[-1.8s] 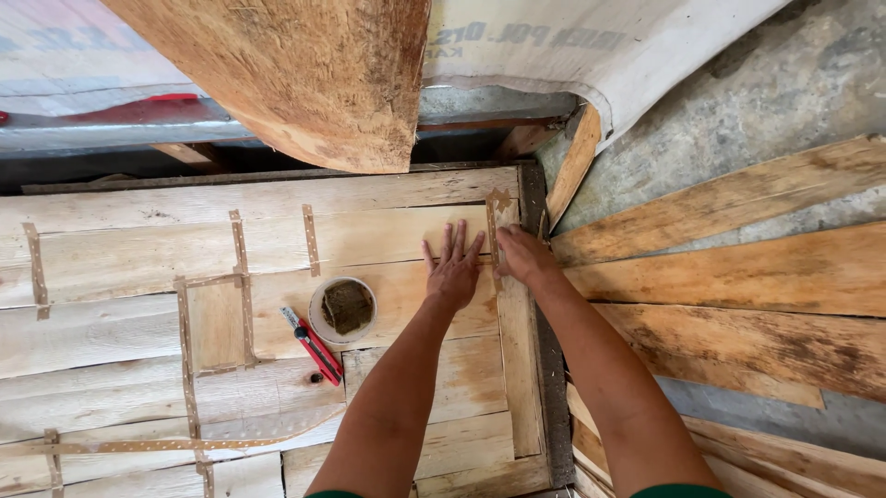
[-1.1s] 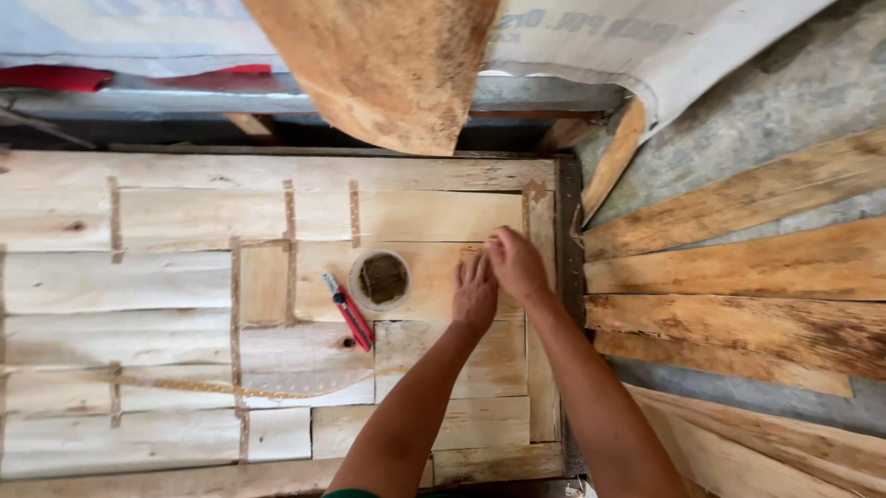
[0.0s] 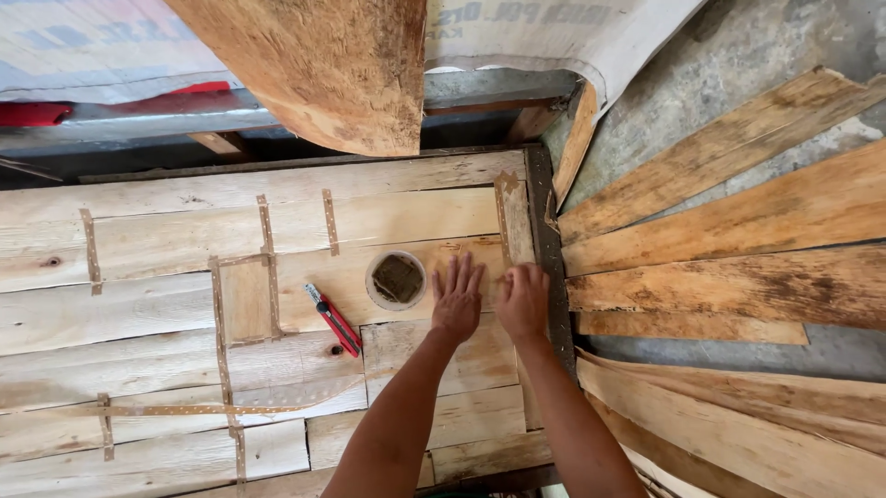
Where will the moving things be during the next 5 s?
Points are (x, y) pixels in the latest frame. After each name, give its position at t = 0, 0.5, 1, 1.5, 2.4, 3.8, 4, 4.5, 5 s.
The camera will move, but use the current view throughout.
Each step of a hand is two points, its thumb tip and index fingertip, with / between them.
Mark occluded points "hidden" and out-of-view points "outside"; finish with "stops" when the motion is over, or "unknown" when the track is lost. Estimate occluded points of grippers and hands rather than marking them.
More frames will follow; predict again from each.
right hand: (507, 275)/(511, 270) (503, 285)/(506, 250) (501, 270)/(518, 234) (519, 240)/(523, 220) (508, 278)/(515, 251) (470, 214)/(487, 175) (469, 217)/(490, 175) (481, 205)/(499, 170) (456, 227)/(461, 205)

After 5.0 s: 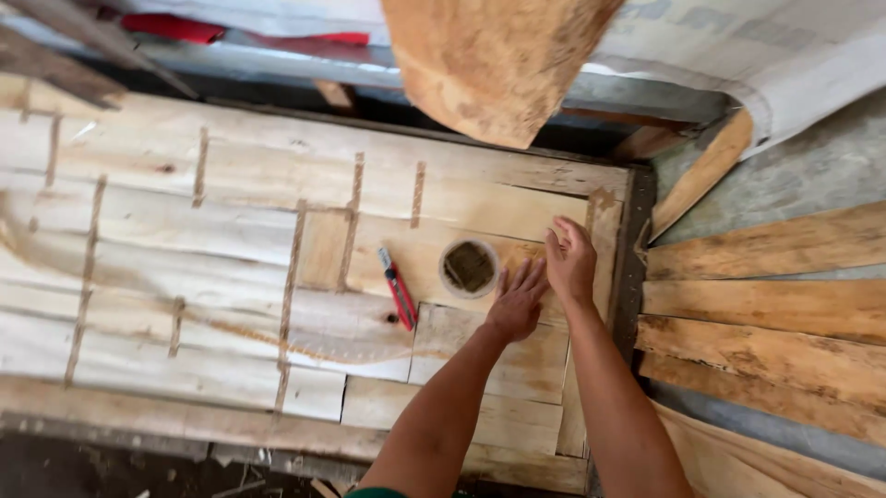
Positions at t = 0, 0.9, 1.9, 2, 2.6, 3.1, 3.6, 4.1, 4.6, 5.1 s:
long perforated brown tape strip: (194, 315) (113, 333) (191, 320) (197, 320) (194, 311) (187, 307) stops
short brown tape piece: hidden hidden hidden hidden hidden (422, 380) (417, 334) (467, 247) (464, 228) (467, 229)
left hand: (536, 307)/(549, 273) (342, 388)/(342, 382) (393, 396)/(393, 393) (391, 396)/(390, 394) (378, 384)/(377, 380) (416, 389)/(425, 378) (414, 339)/(419, 345) (419, 291)/(426, 298) (429, 259)/(423, 287) (425, 260)/(425, 283)
right hand: (545, 234)/(556, 212) (422, 367)/(423, 355) (405, 397)/(410, 390) (406, 398)/(411, 390) (414, 366)/(417, 366) (425, 349)/(431, 352) (425, 332)/(424, 323) (473, 239)/(497, 231) (431, 252)/(460, 249) (433, 249)/(460, 245)

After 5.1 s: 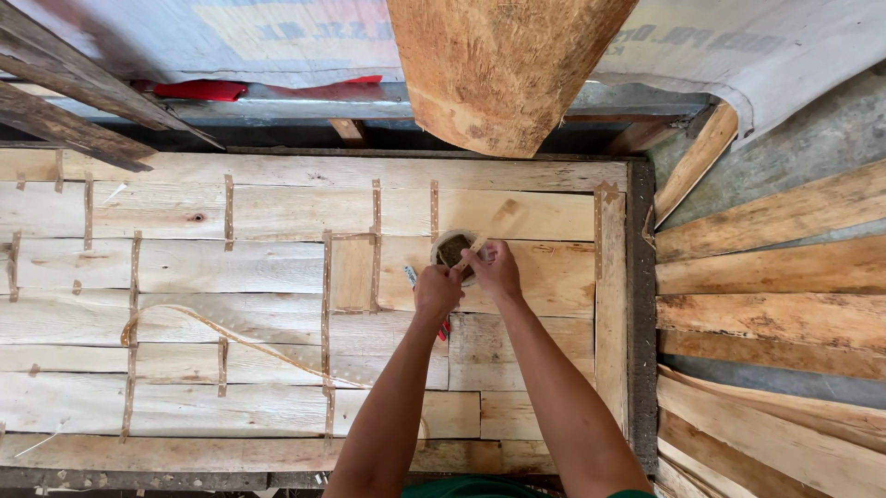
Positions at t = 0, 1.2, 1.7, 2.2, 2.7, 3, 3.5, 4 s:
short brown tape piece: (490, 232) (489, 228) (484, 218) (474, 223) (451, 306) (443, 337) (438, 327) (457, 335)
left hand: (457, 265)/(459, 286) (456, 269)/(460, 289) (453, 268)/(454, 293) (455, 274)/(458, 296) (432, 364)/(440, 383) (416, 398)/(426, 416) (411, 391)/(421, 408) (430, 397)/(438, 413)
right hand: (461, 254)/(484, 248) (464, 257)/(484, 246) (453, 263)/(479, 263) (456, 267)/(477, 262) (459, 260)/(477, 262) (461, 245)/(476, 251) (482, 283)/(486, 273) (484, 276)/(490, 277)

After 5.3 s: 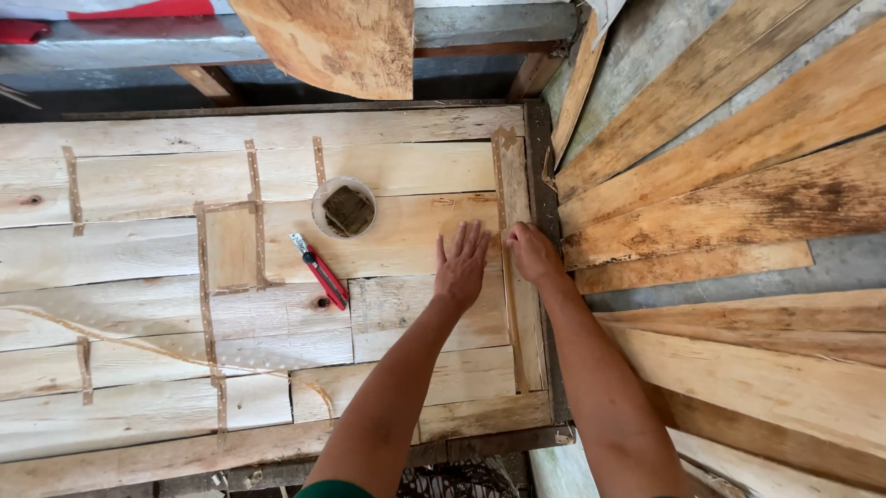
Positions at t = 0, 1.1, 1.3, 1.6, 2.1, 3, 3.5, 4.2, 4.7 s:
right hand: (509, 240)/(512, 237) (508, 220)/(506, 231) (509, 228)/(508, 228) (508, 227)/(508, 228) (511, 225)/(513, 217) (510, 224)/(522, 226) (503, 235)/(522, 233) (503, 247)/(520, 231) (507, 252)/(519, 234)

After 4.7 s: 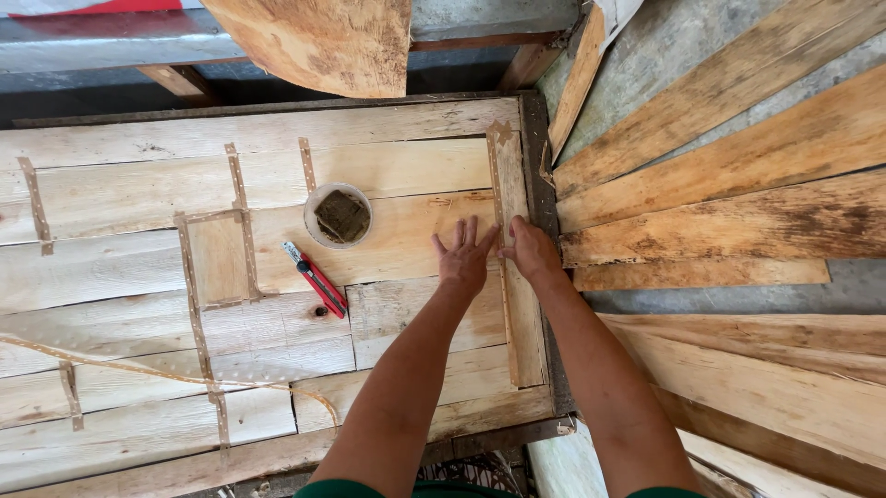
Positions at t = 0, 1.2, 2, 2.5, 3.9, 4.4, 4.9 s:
left hand: (477, 262)/(496, 224) (478, 263)/(494, 224) (485, 290)/(489, 256) (474, 290)/(499, 254) (483, 289)/(500, 258) (491, 292)/(501, 258) (496, 286)/(500, 259)
right hand: (502, 253)/(515, 235) (502, 269)/(516, 250) (508, 260)/(516, 250) (511, 235)/(507, 257) (503, 352)/(525, 346) (505, 368)/(521, 367) (508, 371)/(524, 372)

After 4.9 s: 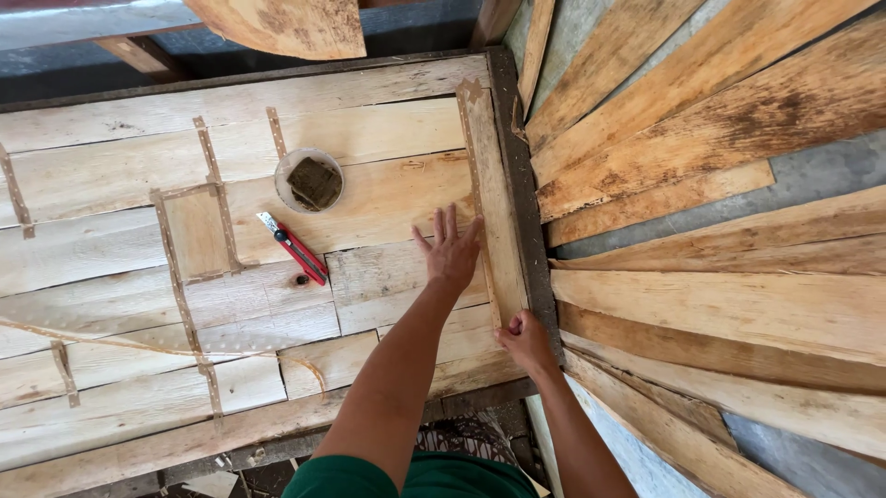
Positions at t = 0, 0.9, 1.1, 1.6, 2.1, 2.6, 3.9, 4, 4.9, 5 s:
left hand: (479, 244)/(481, 218) (485, 240)/(479, 217) (489, 249)/(480, 218) (495, 282)/(480, 214) (480, 253)/(466, 208) (475, 249)/(464, 208) (478, 300)/(467, 261) (479, 300)/(469, 262) (492, 313)/(470, 267) (490, 313)/(469, 269)
right hand: (497, 330)/(512, 329) (493, 329)/(510, 329) (495, 329)/(511, 329) (509, 326)/(524, 327) (486, 219)/(499, 216) (476, 215)/(497, 216) (480, 253)/(501, 248) (483, 253)/(501, 246) (506, 306)/(509, 300) (501, 315)/(506, 309)

